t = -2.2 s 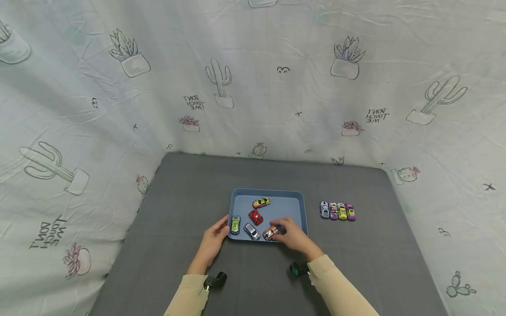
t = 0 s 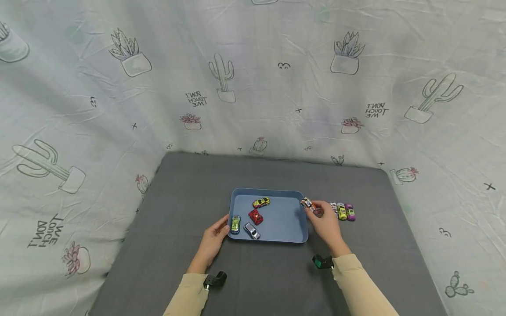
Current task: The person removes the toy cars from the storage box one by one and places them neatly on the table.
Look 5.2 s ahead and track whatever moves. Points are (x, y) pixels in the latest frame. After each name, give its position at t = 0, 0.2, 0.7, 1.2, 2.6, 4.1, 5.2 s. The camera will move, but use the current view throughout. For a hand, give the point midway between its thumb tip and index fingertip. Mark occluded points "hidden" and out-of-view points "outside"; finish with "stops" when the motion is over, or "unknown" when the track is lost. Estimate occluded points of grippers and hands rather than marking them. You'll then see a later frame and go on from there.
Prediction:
orange and white toy car: (308, 205) (321, 205) (355, 206) (364, 213) (360, 212) stops
right hand: (307, 208) (320, 208) (356, 208) (366, 216) (364, 215) (295, 204) (261, 213)

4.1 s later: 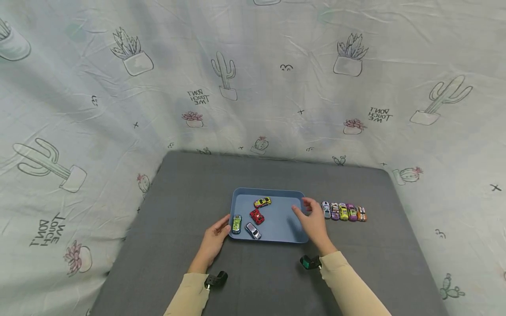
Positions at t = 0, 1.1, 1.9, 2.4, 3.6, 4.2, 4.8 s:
red toy car: (257, 216) (257, 216) (257, 216) (257, 215) (261, 218) (292, 201) (323, 211)
right hand: (296, 204) (262, 212) (257, 215) (256, 219) (257, 221) (288, 202) (320, 213)

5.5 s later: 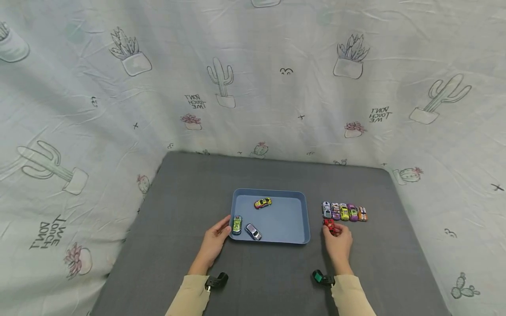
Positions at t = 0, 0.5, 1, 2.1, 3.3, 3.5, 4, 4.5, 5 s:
right hand: (329, 227) (329, 227) (330, 225) (317, 211) (258, 221) (254, 222) (249, 229) stops

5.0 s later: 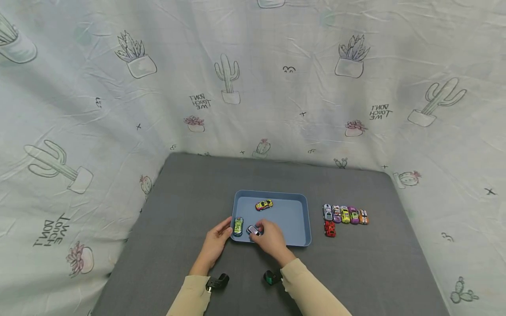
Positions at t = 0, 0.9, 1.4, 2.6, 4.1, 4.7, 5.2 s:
silver and black toy car: (255, 232) (275, 217) (307, 213) (342, 228) stops
right hand: (251, 233) (271, 219) (305, 214) (342, 228) (341, 230) (334, 215) (307, 205)

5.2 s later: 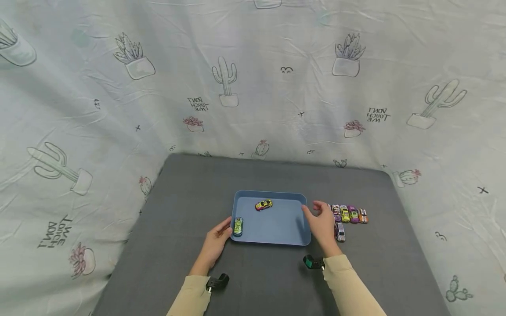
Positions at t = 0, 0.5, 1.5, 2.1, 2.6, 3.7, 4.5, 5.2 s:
yellow and black toy car: (263, 205) (263, 205) (263, 202) (264, 206) (263, 208) (307, 201) (350, 206) (355, 215)
right hand: (307, 205) (279, 203) (259, 204) (261, 209) (261, 212) (302, 202) (347, 206) (356, 218)

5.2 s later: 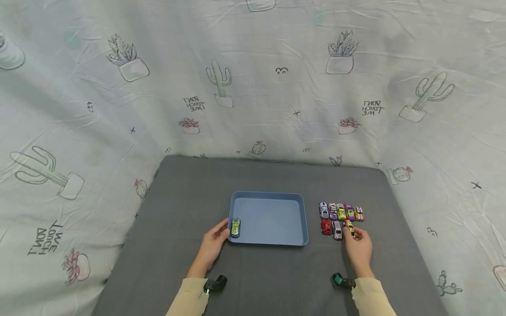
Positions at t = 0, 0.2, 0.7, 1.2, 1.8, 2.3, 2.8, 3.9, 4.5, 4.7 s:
right hand: (351, 229) (350, 230) (347, 229) (349, 229) (350, 226) (338, 215) (314, 207) (254, 219) (237, 224) (235, 226)

